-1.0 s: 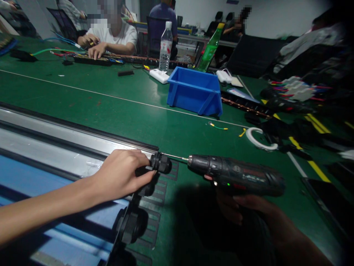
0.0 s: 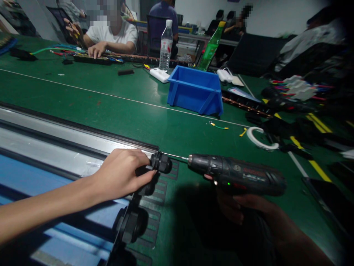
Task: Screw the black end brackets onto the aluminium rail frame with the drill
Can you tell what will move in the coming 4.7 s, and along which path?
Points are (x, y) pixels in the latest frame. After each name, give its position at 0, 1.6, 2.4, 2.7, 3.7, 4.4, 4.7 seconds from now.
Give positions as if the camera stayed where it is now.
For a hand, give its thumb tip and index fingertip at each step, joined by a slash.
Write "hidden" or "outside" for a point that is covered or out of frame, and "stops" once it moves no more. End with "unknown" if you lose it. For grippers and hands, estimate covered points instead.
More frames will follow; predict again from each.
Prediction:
black cordless drill: (238, 178) (237, 178) (237, 178) (236, 177) (236, 177) (235, 178) (248, 179)
right hand: (235, 198)/(213, 175) (234, 197)/(212, 176) (235, 195)/(212, 181) (234, 196)/(216, 179) (232, 195)/(226, 198) (233, 197)/(224, 204) (246, 198)/(233, 191)

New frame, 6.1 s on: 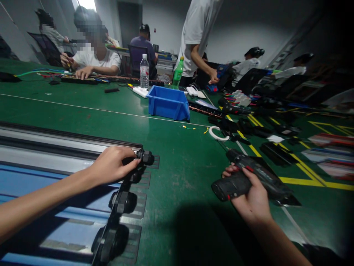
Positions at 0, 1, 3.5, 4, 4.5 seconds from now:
black cordless drill: (257, 176) (206, 175) (202, 174) (202, 173) (205, 173)
left hand: (138, 161)/(133, 165) (139, 153)/(138, 145) unknown
right hand: (241, 168)/(237, 164) (204, 183)/(195, 180) (202, 187)/(183, 169) (202, 182)/(184, 167) (203, 184)/(187, 168)

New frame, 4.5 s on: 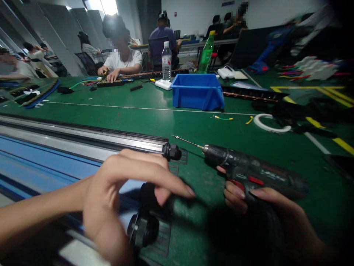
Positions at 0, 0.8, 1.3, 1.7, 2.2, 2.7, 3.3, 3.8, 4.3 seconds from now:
black cordless drill: (254, 174) (259, 183) (253, 179) (251, 177) (250, 174) (252, 173) (246, 172) stops
left hand: (152, 218)/(178, 189) (156, 156)/(168, 149) (156, 156)/(168, 150) (156, 156)/(169, 150) (156, 157)/(169, 151) (157, 157)/(169, 152) (159, 156)/(159, 154) (160, 156)/(153, 158) (160, 156)/(153, 157)
right hand: (253, 189)/(226, 166) (266, 204)/(250, 209) (257, 196)/(242, 197) unknown

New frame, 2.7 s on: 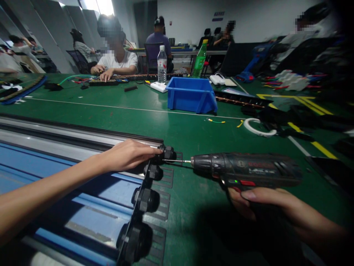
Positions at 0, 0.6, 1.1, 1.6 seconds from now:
left hand: (151, 159)/(164, 153) (153, 158)/(153, 155) (154, 157)/(147, 159) (154, 158)/(146, 159)
right hand: (243, 190)/(242, 203) (246, 190)/(228, 187) (242, 190)/(215, 176) (242, 189)/(218, 178)

